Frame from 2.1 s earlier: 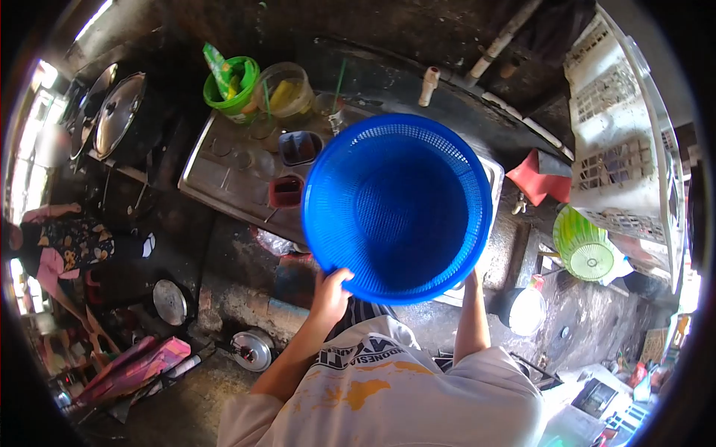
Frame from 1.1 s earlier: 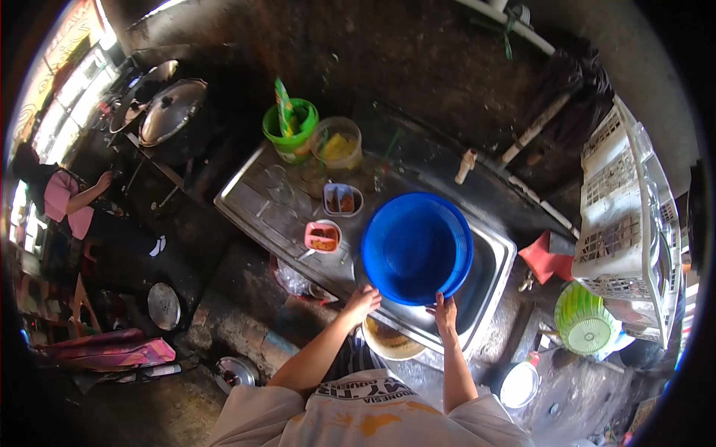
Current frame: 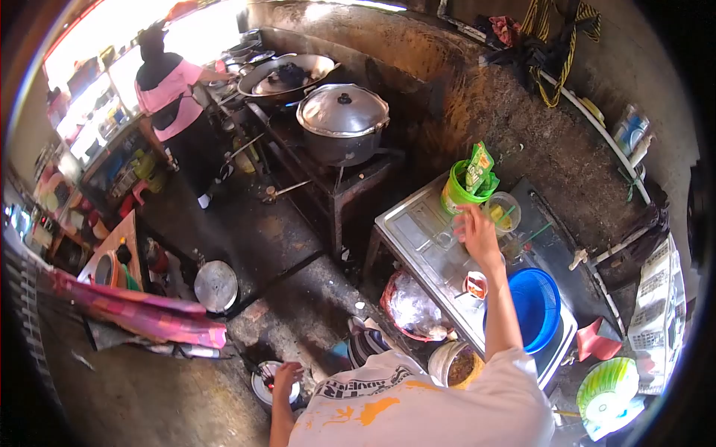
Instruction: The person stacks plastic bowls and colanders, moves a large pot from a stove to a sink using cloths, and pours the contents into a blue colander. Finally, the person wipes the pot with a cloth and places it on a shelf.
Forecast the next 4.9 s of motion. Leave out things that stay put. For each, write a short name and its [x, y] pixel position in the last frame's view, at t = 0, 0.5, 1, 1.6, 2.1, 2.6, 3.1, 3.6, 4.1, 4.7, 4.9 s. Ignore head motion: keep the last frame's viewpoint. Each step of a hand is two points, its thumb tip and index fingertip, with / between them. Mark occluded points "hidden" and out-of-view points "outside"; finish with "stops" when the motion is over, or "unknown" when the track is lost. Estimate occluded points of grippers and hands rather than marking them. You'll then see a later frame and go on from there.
pink-red cloth: [505, 30] [505, 30] [507, 28] outside [390, 59] [303, 107] [346, 78] [336, 97] [369, 53] [510, 359] outside
dark navy cloth: [483, 28] [483, 28] [484, 22] outside [363, 101] [279, 134] [223, 164] [205, 201] [223, 192] [289, 221] [316, 254]
metal pot lid with black knob: [342, 111] [342, 111] [342, 111] [342, 111] [342, 111] [342, 111] [342, 111] [340, 112] [364, 71] [494, 354] [456, 445]
left hand: [293, 365]/[297, 364] [264, 313]/[267, 315] [269, 254]/[269, 260] [296, 132]/[299, 132] [354, 105]/[355, 99] [272, 132]/[285, 127] [208, 154]/[225, 146] [183, 197]/[194, 192] [206, 187]/[221, 184] [279, 213]/[291, 215] [306, 239]/[318, 241]
right hand: [467, 213]/[462, 210] [474, 39]/[481, 36] [492, 28]/[499, 18] outside [376, 71]/[390, 63] [306, 115]/[305, 103] [348, 75]/[350, 75] [337, 97]/[344, 92] [369, 56]/[376, 51] [508, 359]/[516, 367] outside

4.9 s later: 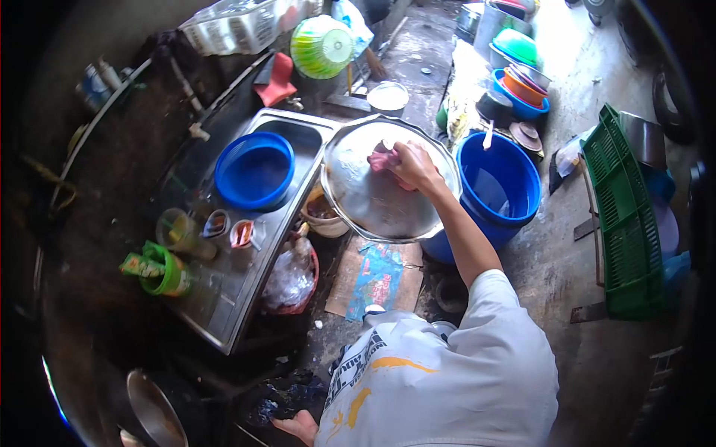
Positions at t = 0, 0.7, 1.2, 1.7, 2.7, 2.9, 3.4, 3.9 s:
pink-red cloth: [388, 163] [438, 152] [483, 132] [535, 91] [535, 105] [533, 109] [521, 97] [364, 158]
dark navy cloth: [282, 399] [269, 322] [302, 265] [341, 209] hidden hidden [348, 184] [329, 179]
metal pot lid with black knob: [389, 179] [437, 168] [479, 147] [526, 90] stops
left hand: [272, 416]/[269, 404] [249, 332]/[256, 317] [283, 267]/[292, 256] [325, 205]/[332, 204] unknown
right hand: [389, 166]/[395, 154] [442, 156]/[447, 146] [487, 136]/[492, 130] [537, 91]/[543, 88] [534, 102]/[542, 106] [531, 106]/[538, 109] [524, 95]/[531, 89] [360, 159]/[342, 154]

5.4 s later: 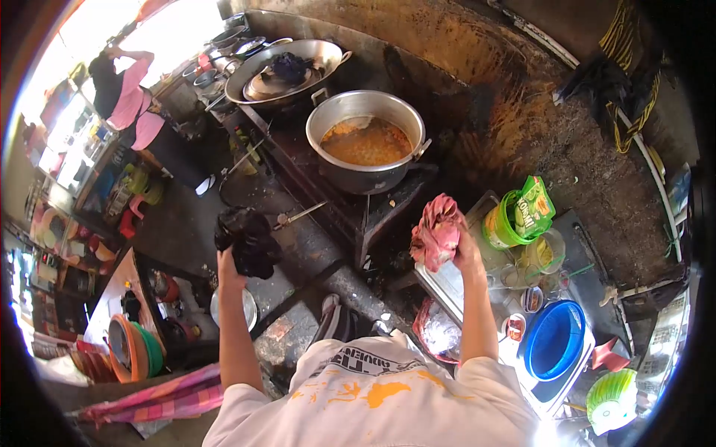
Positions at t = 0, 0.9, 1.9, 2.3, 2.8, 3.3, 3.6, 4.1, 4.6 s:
pink-red cloth: [437, 232] [429, 149] [424, 146] [424, 144] [424, 144] [427, 149] [432, 151] [494, 234] [548, 429]
dark navy cloth: [247, 240] [298, 92] [312, 96] [311, 94] [314, 96] [314, 95] [315, 93] [339, 110] [454, 298]
large metal pot with blackened outside: [366, 140] [366, 140] [366, 140] [366, 140] [367, 137] [367, 138] [370, 139] [410, 187] [488, 370]
left hand: [233, 241]/[235, 230] [290, 84]/[293, 82] [317, 80]/[313, 86] [315, 88]/[313, 88] [321, 93]/[317, 91] [322, 93]/[321, 89] [322, 91]/[323, 86] [348, 108]/[354, 98] [465, 300]/[471, 290]
right hand: [455, 218]/[446, 211] [432, 136]/[437, 138] [429, 128]/[431, 137] [424, 134]/[432, 137] [420, 131]/[432, 136] [427, 137]/[433, 141] [432, 140]/[437, 142] [499, 220]/[506, 220] [558, 419]/[558, 415]

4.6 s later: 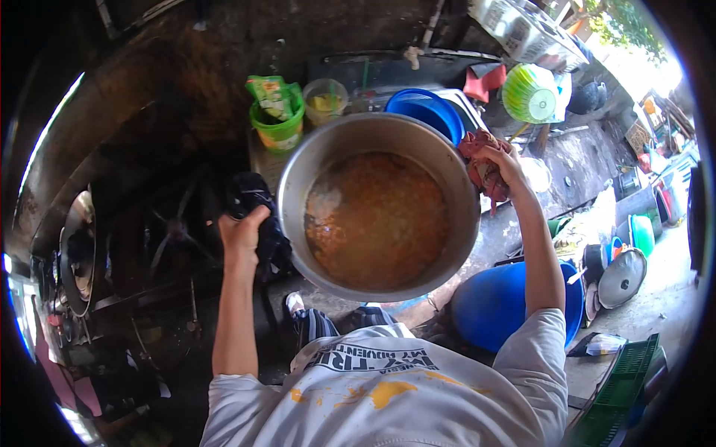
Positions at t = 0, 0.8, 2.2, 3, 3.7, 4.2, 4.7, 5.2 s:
pink-red cloth: [487, 164] [547, 163] [537, 120] [510, 96] [469, 63] [454, 51] [433, 44] [427, 34]
dark navy cloth: [257, 218] [414, 158] [443, 163] [425, 159] [428, 167] [432, 159] [444, 164] [439, 159]
large metal pot with blackened outside: [378, 208] [478, 179] [499, 168] [487, 155] [479, 126] [473, 112] [470, 103] [464, 96]
left hand: [265, 208]/[260, 198] [423, 154]/[418, 148] [446, 152]/[443, 155] [422, 141]/[419, 148] [418, 153]/[423, 155] [423, 144]/[434, 146] [429, 146]/[450, 150] [428, 144]/[449, 144]
right hand: [479, 149]/[477, 148] [546, 157]/[543, 156] [531, 113]/[532, 118] [499, 94]/[502, 99] [463, 63]/[468, 63] [445, 52]/[451, 53] [426, 43]/[432, 45] [420, 40]/[426, 42]

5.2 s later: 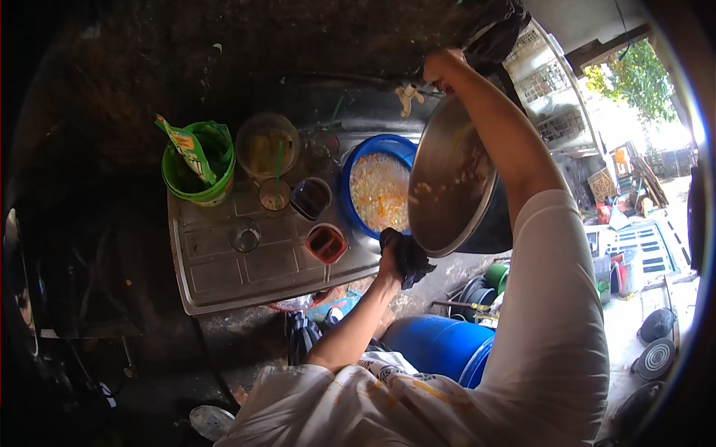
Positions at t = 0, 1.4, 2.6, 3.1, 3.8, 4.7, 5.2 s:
pink-red cloth: [444, 80] [543, 219] [480, 316] [499, 299] [523, 236] [448, 249] [430, 250]
dark navy cloth: [405, 257] [367, 291] [390, 281] [379, 271] [273, 360] [314, 355] [318, 362]
large metal pot with blackened outside: [459, 177] [471, 266] [479, 269] [503, 288] [470, 207] [427, 183] [415, 184]
left hand: [395, 236]/[421, 239] [373, 283]/[366, 278] [403, 271]/[388, 266] [390, 264]/[366, 253] [257, 357]/[258, 340] [316, 353]/[291, 346] [318, 360]/[293, 355]
right hand: [430, 86]/[437, 91] [554, 211]/[546, 203] [487, 323]/[490, 309] [509, 307]/[515, 296] [533, 230]/[524, 223] [457, 246]/[451, 234] [441, 249]/[434, 235]

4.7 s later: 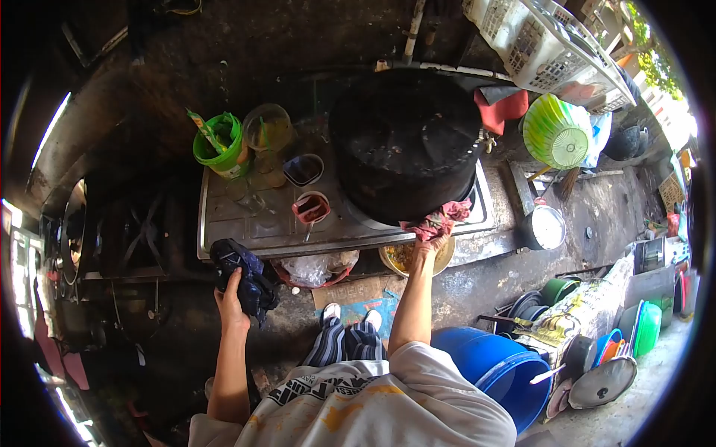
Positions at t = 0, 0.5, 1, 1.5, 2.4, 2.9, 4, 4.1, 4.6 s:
pink-red cloth: [439, 221] [428, 228] [429, 226] [430, 232] [445, 223] [543, 263] [506, 245] [519, 243] [580, 244]
dark navy cloth: [245, 278] [252, 291] [258, 293] [257, 294] [270, 292] [296, 284] [400, 270] [414, 268] [518, 211]
large metal pot with blackened outside: [405, 148] [407, 156] [409, 153] [414, 155] [420, 153] [516, 190] [544, 222] [555, 224] [579, 227]
left hand: [240, 270]/[232, 266] [245, 282]/[236, 280] [252, 284]/[240, 283] [251, 286]/[242, 286] [266, 285]/[256, 283] [291, 277]/[284, 269] [403, 253]/[397, 252] [420, 248]/[415, 248] [523, 204]/[513, 197]
right hand: [449, 217]/[443, 205] [440, 226]/[436, 212] [442, 226]/[437, 208] [445, 232]/[441, 215] [460, 223]/[456, 216] [555, 261]/[554, 251] [504, 265]/[514, 257] [514, 266]/[526, 257] [579, 245]/[581, 238]

